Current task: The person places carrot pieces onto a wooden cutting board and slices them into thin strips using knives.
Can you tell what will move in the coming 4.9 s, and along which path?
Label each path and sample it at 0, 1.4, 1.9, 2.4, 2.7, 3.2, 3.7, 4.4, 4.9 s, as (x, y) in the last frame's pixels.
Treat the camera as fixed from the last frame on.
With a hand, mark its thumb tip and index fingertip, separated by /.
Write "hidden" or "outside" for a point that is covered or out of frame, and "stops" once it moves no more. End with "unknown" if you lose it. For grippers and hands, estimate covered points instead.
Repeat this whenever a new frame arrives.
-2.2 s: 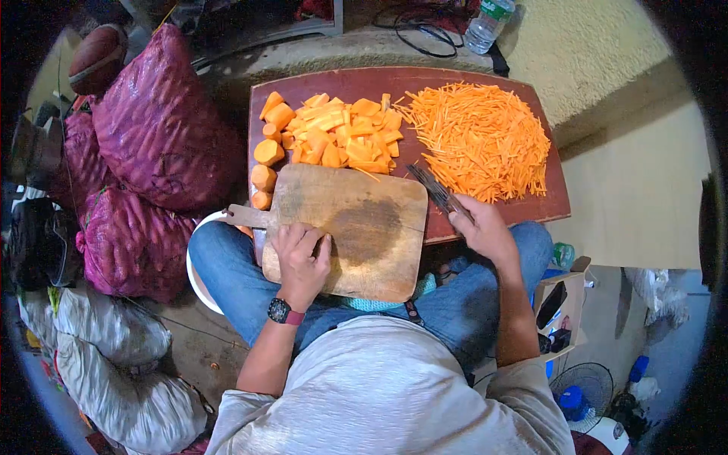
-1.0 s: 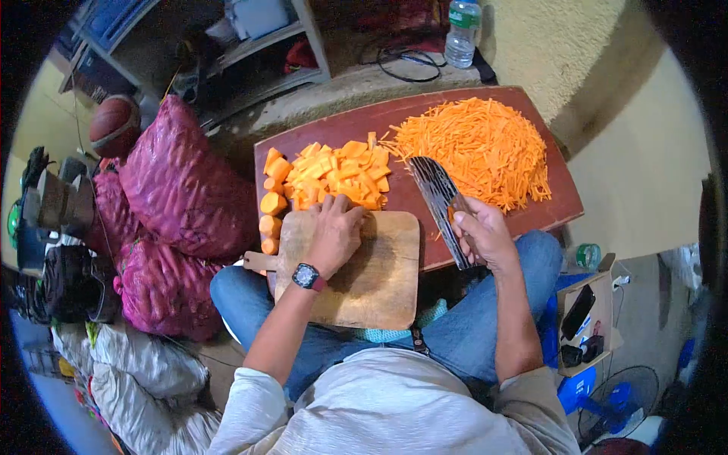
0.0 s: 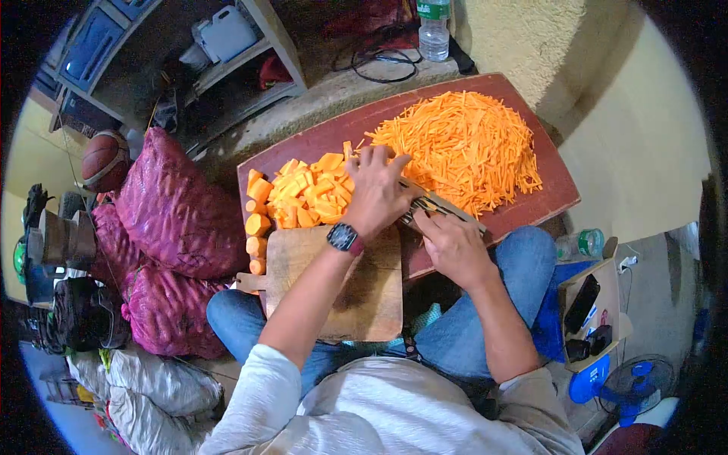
kitchen knife with wooden handle: (436, 207) (403, 200) (368, 259) (334, 285) (328, 279) (312, 268) (316, 281) (311, 280) (316, 285)
left hand: (417, 192)/(409, 159) (334, 167)/(321, 154) (319, 292)/(310, 278) (321, 290)/(318, 273) (320, 291)/(319, 272) (322, 292)/(320, 272) (317, 292)/(318, 278) (311, 294)/(315, 281) (313, 299)/(315, 286)
right hand: (426, 238)/(418, 210) (417, 231)/(417, 205) (387, 289)/(382, 261) (355, 311)/(348, 286) (348, 308)/(346, 286) (331, 295)/(328, 277) (335, 307)/(331, 286) (331, 308)/(326, 286) (335, 314)/(332, 293)

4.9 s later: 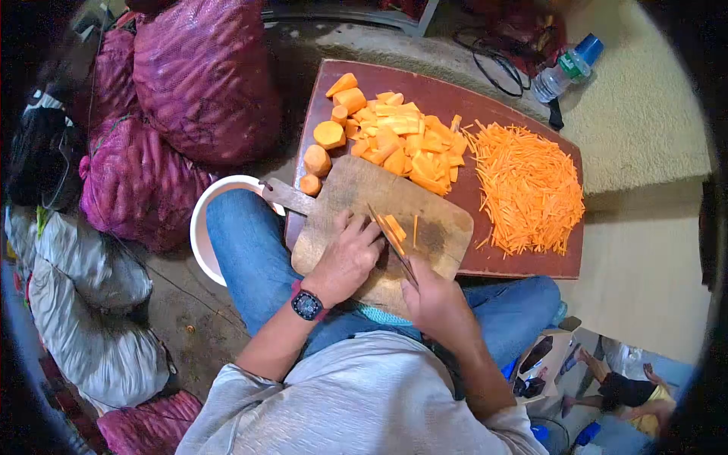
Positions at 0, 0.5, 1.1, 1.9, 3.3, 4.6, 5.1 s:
kitchen knife with wooden handle: (392, 245) (380, 233) (378, 236) (380, 237) (527, 228) (496, 218) (497, 217)
left hand: (373, 255)/(379, 241) (369, 252)/(377, 239) (366, 251)/(374, 237) (361, 249)/(370, 235) (360, 229)/(357, 226) (448, 144)/(446, 127) (456, 142)/(453, 142)
right hand: (404, 285)/(407, 261) (393, 275)/(398, 251) (389, 278)/(394, 253) (395, 278)/(397, 255) (521, 254)/(524, 242) (497, 252)/(505, 230) (498, 248)/(506, 227)

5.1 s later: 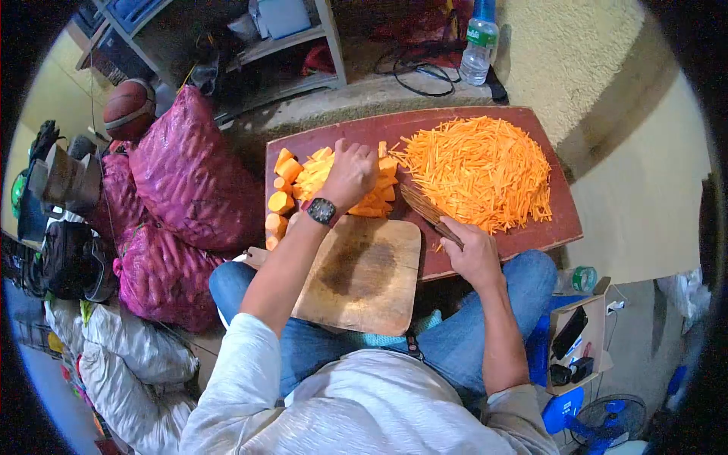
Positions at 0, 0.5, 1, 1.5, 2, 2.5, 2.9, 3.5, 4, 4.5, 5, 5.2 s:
kitchen knife with wooden handle: (430, 214) (426, 257) (379, 271) (374, 275) (368, 269) (360, 263) (362, 270) (348, 261) (360, 278) (350, 271) stops
flat carrot piece: hidden (357, 252) (355, 258) (360, 261) (357, 261) (354, 261) (353, 264) (348, 264) stops
left hand: (372, 167)/(369, 168) (345, 257)/(340, 245) (351, 276)/(355, 255) (354, 284)/(358, 264) (355, 279)/(360, 263) (353, 278)/(358, 261) (351, 280)/(356, 265) (349, 283)/(355, 267) (345, 285)/(352, 268) stops
right hand: (444, 242)/(445, 219) (425, 272)/(425, 244) (394, 300)/(393, 276) (392, 310)/(390, 285) (384, 306)/(385, 281) (376, 298)/(375, 273) (374, 298)/(373, 274) (366, 295)/(365, 272) (369, 307)/(369, 283) (364, 300)/(364, 277) stops

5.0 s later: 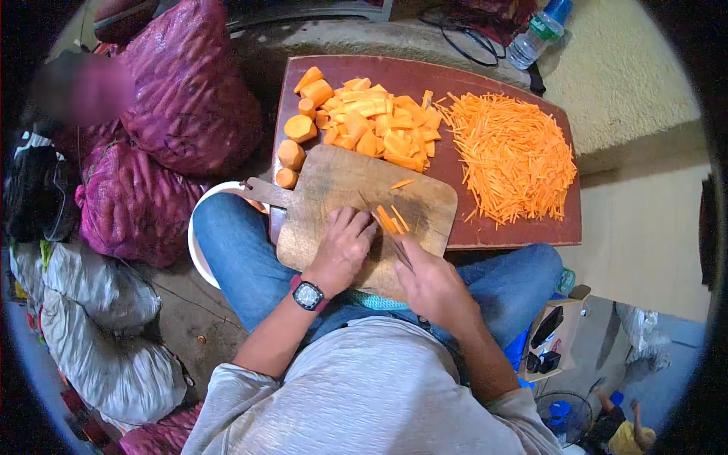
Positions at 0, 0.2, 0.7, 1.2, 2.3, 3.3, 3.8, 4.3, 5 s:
kitchen knife with wooden handle: (387, 231) (385, 228) (386, 235) (380, 231) (442, 222) (495, 188) (491, 184) (486, 179) (465, 235)
left hand: (366, 242)/(373, 223) (368, 244)/(376, 225) (368, 246)/(375, 224) (367, 251)/(373, 228) (355, 222)/(354, 220) (460, 133)/(459, 120) (411, 108)/(407, 98) (425, 110)/(432, 99) (392, 240)/(391, 225)
right hand: (398, 268)/(398, 240) (397, 263)/(397, 237) (394, 273)/(395, 247) (392, 268)/(394, 241) (453, 235)/(447, 231) (496, 223)/(503, 200) (493, 215)/(502, 192) (490, 212)/(498, 189) (468, 261)/(474, 233)

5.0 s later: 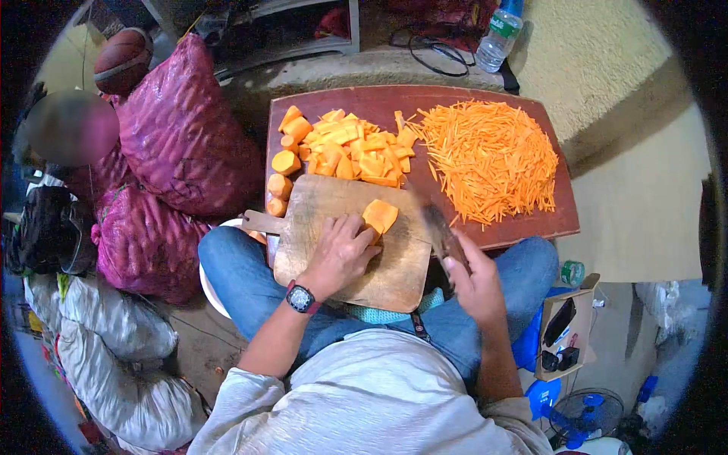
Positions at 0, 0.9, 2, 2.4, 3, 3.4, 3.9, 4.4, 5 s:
kitchen knife with wooden handle: (441, 237) (417, 253) (398, 253) (396, 252) (379, 232) (377, 236) (377, 244) (371, 238) (382, 254)
stack of carrot slices: (379, 216) (380, 226) (349, 223) (348, 224) stops
left hand: (375, 252)/(371, 238) (373, 246)/(373, 231) (375, 256)/(384, 241) (373, 257)/(384, 242) (369, 259)/(379, 244) (368, 262)/(377, 246) stops
right hand: (447, 261)/(451, 234) (428, 283)/(427, 258) (409, 287)/(409, 263) (407, 286)/(408, 261) (393, 273)/(394, 244) (393, 277)/(392, 250) (393, 284)/(396, 259) (387, 276)/(388, 252) (396, 296)/(396, 270)

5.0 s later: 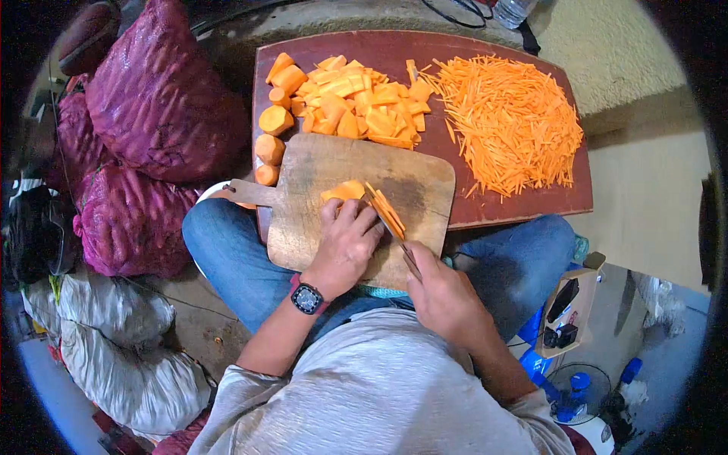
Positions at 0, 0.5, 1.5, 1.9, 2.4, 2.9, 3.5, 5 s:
stack of carrot slices: (347, 193) (344, 194) (335, 191) (332, 192) (332, 191) (331, 190) (332, 196) (332, 204)
left hand: (373, 241)/(383, 224) (372, 239)/(379, 222) (370, 239)/(376, 220) (372, 241)/(375, 221) (369, 248)/(373, 222) (368, 242)/(372, 223) (336, 217)/(330, 184) (335, 218)/(329, 197)
right hand: (411, 281)/(411, 251) (403, 268)/(401, 237) (402, 272)/(402, 241) (398, 265)/(396, 237) (405, 277)/(403, 248) (403, 267)/(400, 241) (426, 278)/(425, 260) (394, 258)/(391, 231)

